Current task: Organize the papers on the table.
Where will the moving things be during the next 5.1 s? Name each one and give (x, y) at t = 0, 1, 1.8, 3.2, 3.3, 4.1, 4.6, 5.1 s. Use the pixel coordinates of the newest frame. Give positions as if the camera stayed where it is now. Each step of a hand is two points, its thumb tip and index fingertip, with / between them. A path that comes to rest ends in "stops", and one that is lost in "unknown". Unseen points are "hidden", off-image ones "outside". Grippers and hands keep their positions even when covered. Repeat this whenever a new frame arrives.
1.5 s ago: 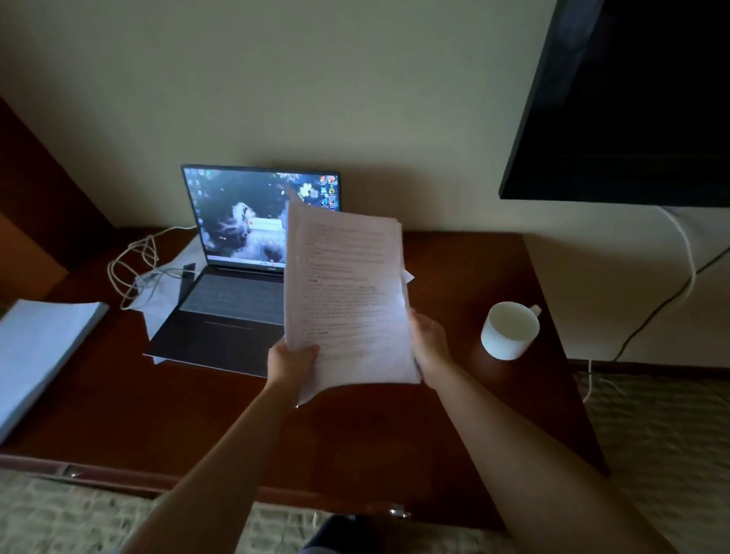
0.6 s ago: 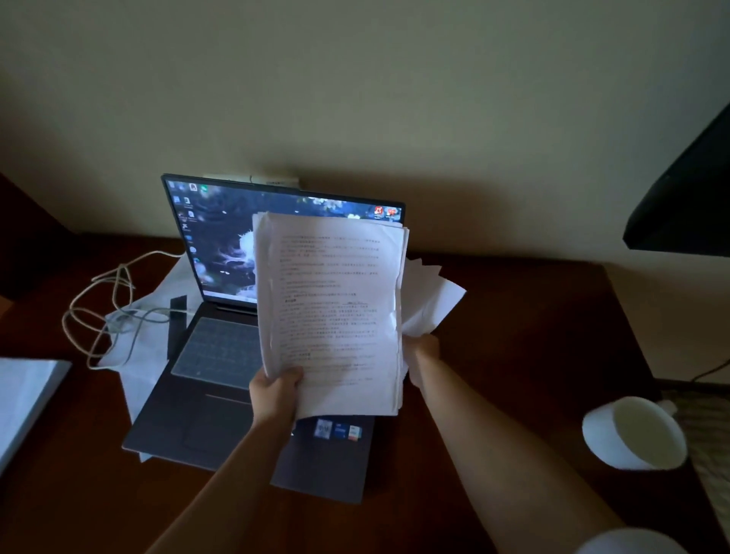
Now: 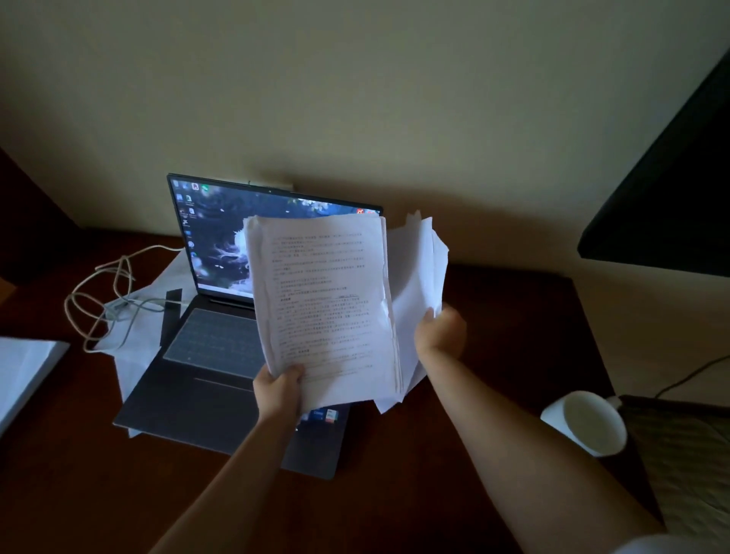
thick stack of printed papers: (323, 308) (318, 461) (317, 476) outside outside (367, 506) (375, 502) (360, 527)
blank white sheet: (413, 297) (454, 438) (450, 451) (343, 442) (359, 480) (370, 501) (377, 497) (363, 527)
printed document with bold heading: hidden hidden hidden (471, 472) (471, 472) (481, 473) (473, 438) (546, 407)
blank white sheet: hidden (531, 408) (535, 465) stops
left hand: (298, 371)/(298, 364) outside outside outside/(321, 549) outside (310, 552)/(318, 542) outside/(324, 549) outside/(306, 552)
right hand: (436, 311)/(432, 311) (484, 468)/(482, 457) (471, 519)/(508, 495) (412, 491)/(403, 482) (421, 520)/(415, 504) (480, 489)/(487, 489) (463, 472)/(458, 469) (607, 415)/(588, 395)

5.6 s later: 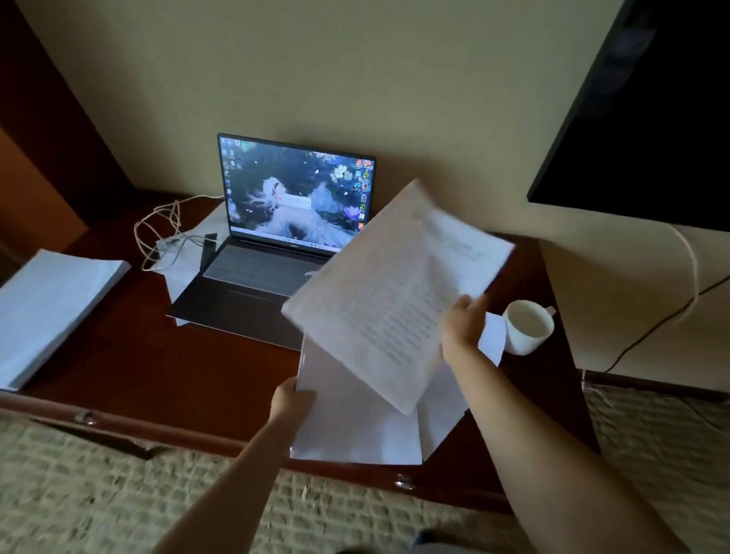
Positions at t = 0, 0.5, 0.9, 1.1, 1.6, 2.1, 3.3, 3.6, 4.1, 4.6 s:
thick stack of printed papers: (354, 406) (358, 378) (361, 374) (362, 375) (354, 396) (359, 415) (398, 349) (394, 341) (393, 334) (387, 325)
printed document with bold heading: (397, 291) (359, 369) (364, 370) (364, 373) (350, 402) (362, 438) hidden hidden hidden hidden
blank white sheet: (451, 388) (451, 388) (454, 329) (453, 334) (339, 322) (350, 335) (402, 376) (398, 369) (394, 350) (384, 324)
left hand: (309, 397)/(317, 390) (310, 378)/(322, 396) (320, 393)/(320, 388) (321, 393)/(322, 389) (324, 394)/(322, 390) (314, 389)/(323, 400) (355, 352)/(348, 334) (362, 340)/(345, 326) (372, 313)/(358, 307) (363, 320)/(349, 317)
right hand: (472, 296)/(473, 294) (403, 330)/(405, 332) (461, 373)/(481, 387) (459, 380)/(475, 389) (375, 390)/(370, 378) (397, 358)/(394, 355) (451, 349)/(454, 327) (442, 328)/(463, 299) (428, 297)/(477, 276) (422, 324)/(430, 333)

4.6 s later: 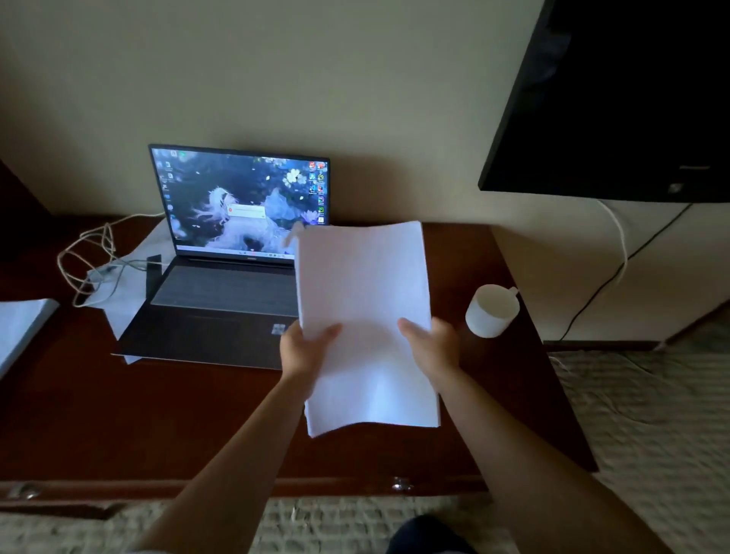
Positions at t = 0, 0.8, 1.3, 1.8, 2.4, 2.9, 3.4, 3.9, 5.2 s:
thick stack of printed papers: (365, 328) (386, 379) (383, 385) (386, 374) (394, 408) (394, 408) (394, 408) (394, 408) (403, 383)
blank white sheet: (367, 328) (388, 371) (384, 376) (387, 367) (446, 414) (446, 414) (446, 414) hidden hidden
printed document with paper clip: (375, 248) (375, 236) (366, 217) (391, 184) (353, 235) (389, 364) (388, 383) (393, 352) (392, 394)
left hand: (340, 327)/(325, 326) (343, 330)/(352, 310) (341, 323)/(353, 316) (339, 313)/(342, 296) (324, 245)/(283, 196) (349, 295)/(342, 291) (353, 340)/(354, 343) (344, 341)/(348, 329) (353, 378)/(349, 368)
right hand: (399, 322)/(407, 329) (385, 284)/(393, 279) (373, 248)/(371, 256) (416, 232)/(419, 222) (390, 191)/(398, 186) (399, 245)/(394, 222) (428, 261)/(433, 258) (411, 314)/(408, 333) (414, 378)/(418, 360)

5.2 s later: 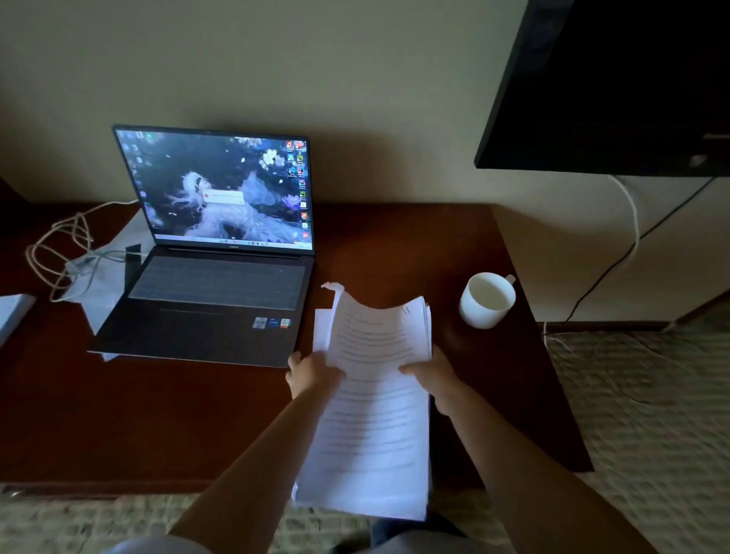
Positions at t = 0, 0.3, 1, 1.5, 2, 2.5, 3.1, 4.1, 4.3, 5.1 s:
thick stack of printed papers: (368, 400) (364, 380) (512, 382) (504, 374) (363, 366) (69, 444) outside outside stops
printed document with paper clip: (368, 400) (372, 360) (431, 350) (437, 351) (343, 347) (113, 419) outside outside stops
left hand: (337, 374)/(334, 364) (335, 349)/(301, 320) (399, 339)/(382, 332) (411, 359)/(396, 354) (318, 374)/(306, 378) (20, 447)/(23, 442) outside outside outside (82, 340)/(94, 331)
right hand: (401, 374)/(407, 354) (407, 334)/(409, 323) (454, 315)/(459, 307) (458, 343)/(458, 326) (374, 351)/(383, 345) (147, 391)/(169, 379) outside outside/(9, 342) (34, 329)/(33, 329) (101, 329)/(106, 328)

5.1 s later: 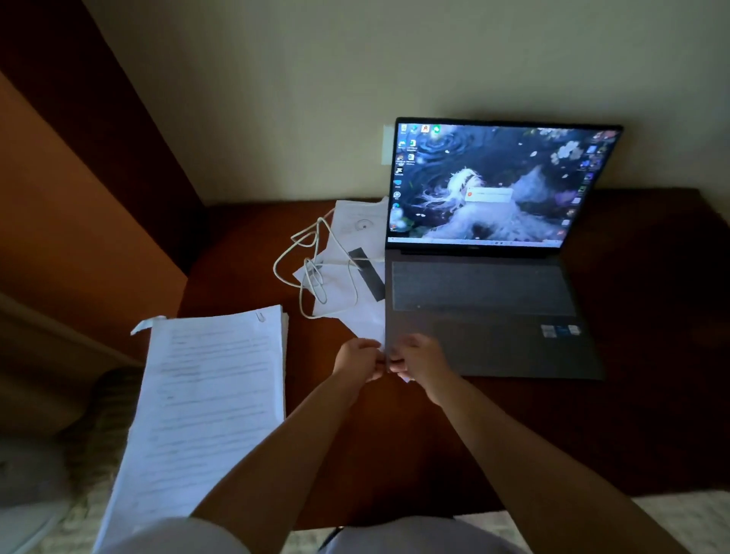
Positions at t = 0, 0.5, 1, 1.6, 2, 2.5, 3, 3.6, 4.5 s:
bunch of papers with black bars: (356, 280) (356, 280) (363, 288) (362, 283) (361, 269) (364, 280) (383, 371) (383, 394) (395, 431)
left hand: (375, 361)/(381, 350) (377, 350)/(383, 349) (359, 347)/(352, 335) (386, 320)/(375, 325) (390, 294)/(370, 308) (383, 306)/(368, 309) (347, 402)/(332, 397) (340, 426)/(328, 419) (349, 482)/(342, 477)
right hand: (399, 349)/(395, 346) (435, 361)/(432, 361) (433, 363)/(434, 338) (441, 353)/(441, 326) (438, 358)/(441, 321) (442, 362)/(440, 326) (435, 352)/(435, 338) (430, 355)/(431, 340) (446, 371)/(460, 363)

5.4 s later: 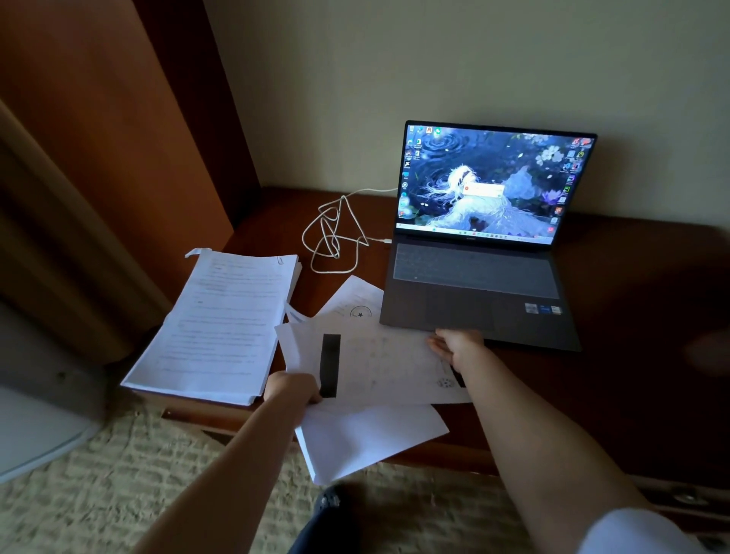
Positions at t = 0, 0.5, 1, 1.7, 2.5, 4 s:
bunch of papers with black bars: (365, 371) (353, 389) (338, 412) (457, 346) (494, 358) (474, 343)

